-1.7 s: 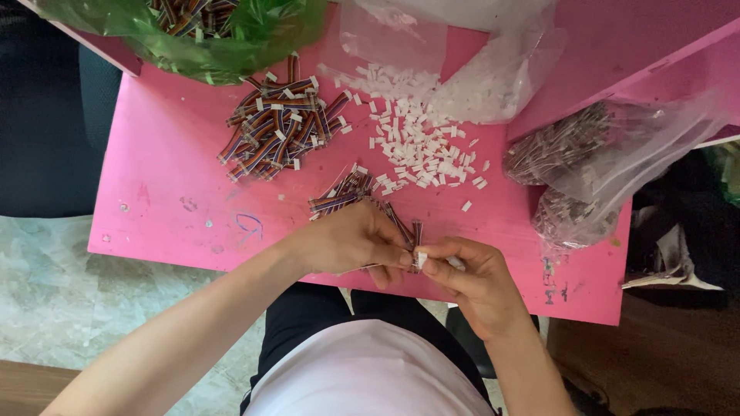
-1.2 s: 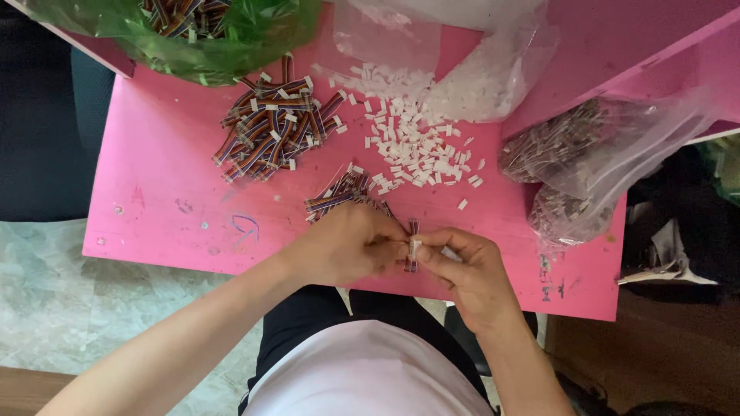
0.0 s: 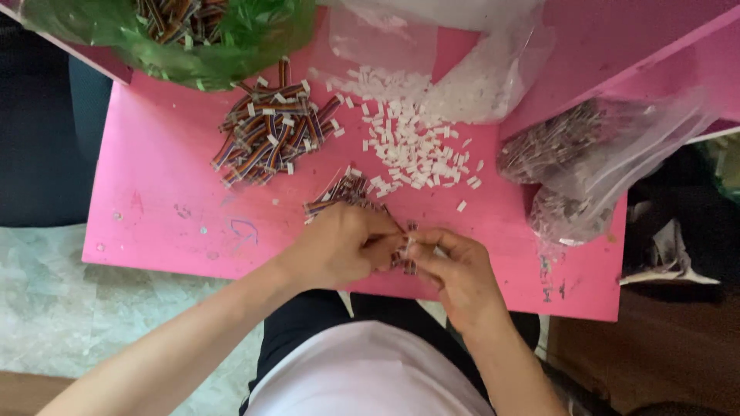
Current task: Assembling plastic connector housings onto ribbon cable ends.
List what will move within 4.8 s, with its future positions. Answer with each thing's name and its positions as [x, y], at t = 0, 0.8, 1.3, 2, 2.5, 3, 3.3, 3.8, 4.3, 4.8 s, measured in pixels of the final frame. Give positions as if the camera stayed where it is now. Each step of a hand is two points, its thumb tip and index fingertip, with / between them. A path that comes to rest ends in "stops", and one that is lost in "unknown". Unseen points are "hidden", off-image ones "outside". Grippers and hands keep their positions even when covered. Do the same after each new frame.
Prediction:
rainbow ribbon cable: [388, 237] [388, 253] [389, 248] hidden hidden hidden hidden hidden hidden hidden
rainbow ribbon cable: [410, 247] [410, 247] [410, 247] [410, 247] [406, 235] [395, 243] [385, 270] [373, 252] [365, 278] [365, 285]
left hand: [394, 244]/[396, 251] [382, 247]/[381, 252] [388, 250]/[385, 247] [296, 141]/[294, 127] [408, 256]/[411, 255] [393, 212]/[413, 215] [411, 247]/[418, 259] [391, 231]/[404, 243] [396, 264]/[404, 272] [395, 275]/[396, 287]
right hand: [414, 252]/[411, 243] [414, 255]/[407, 246] [413, 253]/[407, 244] [414, 256]/[429, 255] [413, 258]/[410, 256] [409, 271]/[401, 263] [421, 226]/[413, 234] [428, 237]/[412, 223] [425, 254]/[413, 238] [426, 262]/[410, 254]

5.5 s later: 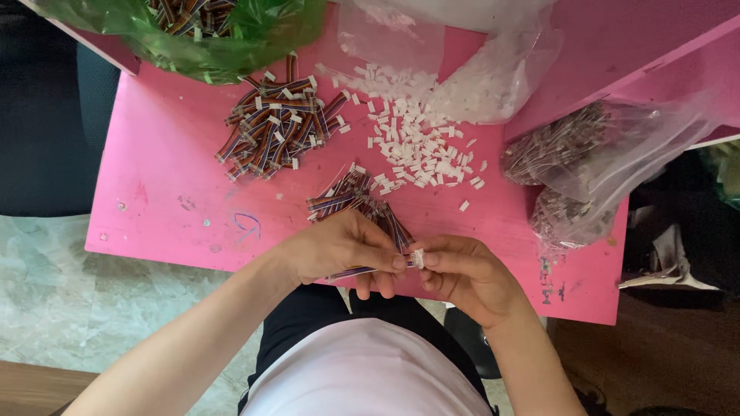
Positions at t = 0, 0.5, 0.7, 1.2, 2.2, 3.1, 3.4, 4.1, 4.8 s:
rainbow ribbon cable: [368, 269] [372, 263] [383, 247] [379, 247] [378, 238] hidden hidden hidden hidden
rainbow ribbon cable: hidden hidden hidden hidden hidden [402, 223] [398, 226] [387, 253] [384, 276]
white connector housing: [417, 258] [412, 255] [411, 244] [412, 240] [402, 241] hidden hidden hidden hidden
left hand: [399, 263]/[397, 275] [399, 262]/[394, 273] [401, 255]/[395, 264] [399, 230]/[398, 251] [389, 248]/[387, 251] [397, 250]/[405, 257] [408, 224]/[418, 232] [408, 227]/[421, 240] [408, 267]/[416, 279]
right hand: [435, 258]/[419, 249] [427, 256]/[415, 248] [415, 252]/[411, 244] [423, 245]/[417, 232] [407, 250]/[403, 240] [406, 254]/[402, 252] [399, 262]/[394, 260] [441, 224]/[421, 205] [426, 260]/[405, 235]

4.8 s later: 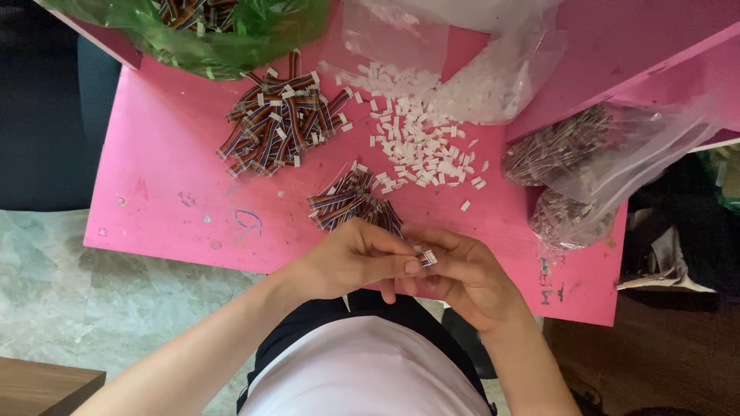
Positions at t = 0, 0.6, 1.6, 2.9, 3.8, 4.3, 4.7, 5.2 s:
rainbow ribbon cable: [387, 273] [364, 269] [372, 265] [386, 239] hidden hidden hidden hidden
rainbow ribbon cable: hidden hidden hidden hidden [399, 226] [420, 213] [402, 224] [405, 269]
white connector housing: [429, 257] [422, 258] [421, 258] [408, 244] hidden hidden hidden hidden
left hand: [412, 264]/[419, 276] [402, 265]/[398, 279] [403, 260]/[400, 271] [393, 250]/[390, 252] [375, 237]/[375, 221] [410, 224]/[413, 224] [408, 201]/[423, 206] [427, 244]/[441, 253]
right hand: [430, 258]/[408, 233] [438, 258]/[420, 248] [435, 262]/[421, 248] [410, 253]/[409, 241] [406, 243]/[417, 241] [433, 238]/[417, 245] [409, 260]/[402, 270] [446, 226]/[431, 225]

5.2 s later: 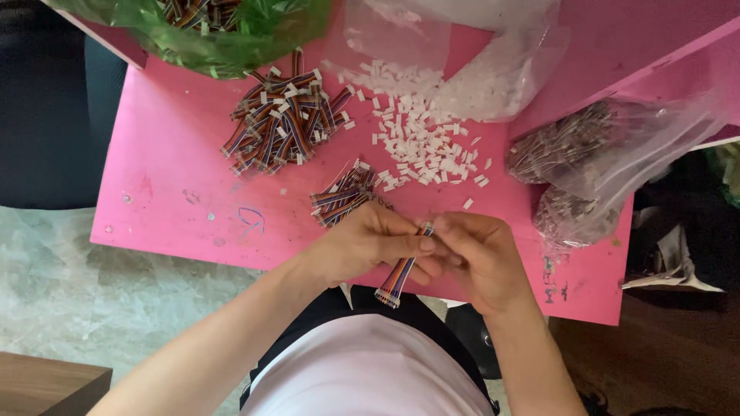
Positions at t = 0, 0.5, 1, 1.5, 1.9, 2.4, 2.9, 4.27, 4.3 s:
rainbow ribbon cable: [404, 267] [376, 259] [383, 280] [368, 272] [377, 266] [383, 262] [392, 250] hidden hidden
white connector housing: hidden [421, 229] [425, 269] [424, 263] [422, 260] [418, 262] [415, 254] hidden hidden
left hand: [425, 243]/[439, 251] [401, 239]/[411, 247] [408, 274]/[417, 283] [402, 269]/[400, 282] [404, 267]/[399, 277] [406, 268]/[399, 275] [403, 263]/[403, 264] [283, 163]/[271, 133] [286, 168]/[274, 138]
right hand: [444, 224]/[429, 223] [437, 240]/[419, 215] [423, 272]/[402, 258] [442, 262]/[423, 249] [440, 260]/[421, 248] [432, 266]/[421, 254] [418, 261]/[413, 248] [460, 176]/[480, 160] [456, 175]/[481, 157]

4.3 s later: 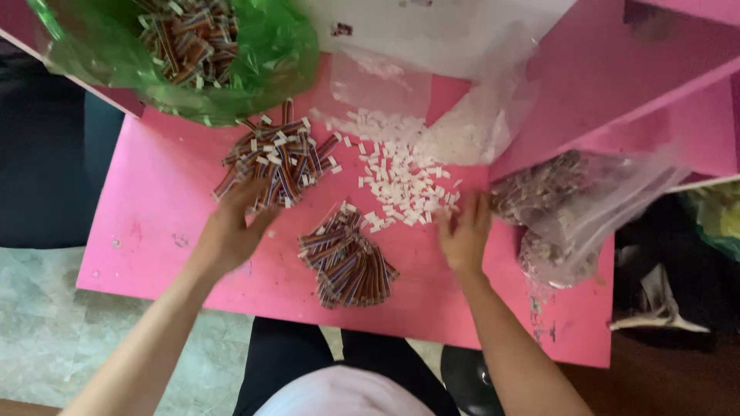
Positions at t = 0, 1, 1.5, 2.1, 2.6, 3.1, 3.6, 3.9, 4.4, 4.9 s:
rainbow ribbon cable: hidden hidden [328, 210] [384, 229] [391, 293] [377, 280] [377, 292] [370, 300] [360, 297] [346, 297]
white connector housing: hidden hidden hidden hidden hidden hidden hidden [413, 267] [398, 279] [399, 281]
handful of white connector housings: hidden [461, 177] [453, 213] [419, 266] [439, 287] [444, 274] [441, 298] [423, 304] [441, 309] [448, 304]
left hand: [275, 209]/[263, 180] [310, 240]/[309, 221] [320, 235]/[328, 233] [385, 252]/[396, 249] [406, 279]/[422, 283] [391, 265]/[404, 273] [396, 280]/[411, 278] [395, 283]/[410, 280] [381, 296]/[389, 296] [374, 295]/[379, 302]
right hand: [448, 207]/[473, 188] [470, 159]/[464, 165] [475, 189]/[467, 179] [391, 261]/[387, 270] [418, 247]/[408, 254] [449, 225]/[404, 231] [423, 264]/[403, 254] [409, 265]/[395, 266] [410, 291]/[390, 269] [416, 284]/[401, 273]

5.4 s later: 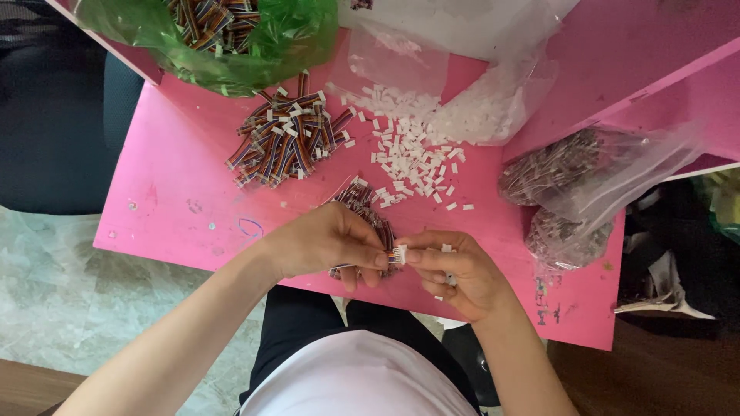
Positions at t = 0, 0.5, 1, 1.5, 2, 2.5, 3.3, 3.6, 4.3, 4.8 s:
rainbow ribbon cable: [356, 263] [371, 252] [373, 249] [374, 227] [382, 220] [380, 210] [249, 111] stops
white connector housing: [400, 254] [399, 246] [395, 241] [395, 228] [400, 223] [412, 221] hidden hidden hidden hidden
handful of white connector housings: [449, 277] [438, 254] [431, 249] [433, 239] [430, 252] [431, 263] [423, 214] [422, 228] [417, 268] [426, 268]
left hand: [383, 263]/[385, 269] [385, 249]/[382, 260] [380, 243]/[373, 255] [376, 237]/[376, 232] [381, 232]/[381, 222] [392, 224]/[395, 207] [326, 175]/[327, 163] [381, 202]/[381, 181] [394, 255]/[397, 261] [384, 216]/[402, 219]
right hand: [416, 257]/[404, 244] [403, 253]/[402, 242] [398, 248]/[395, 239] [401, 237]/[399, 229] [406, 231]/[403, 224] [419, 223]/[414, 217] [425, 177]/[414, 191] [394, 263]/[398, 260] [397, 267]/[393, 264] [399, 263]/[392, 261]

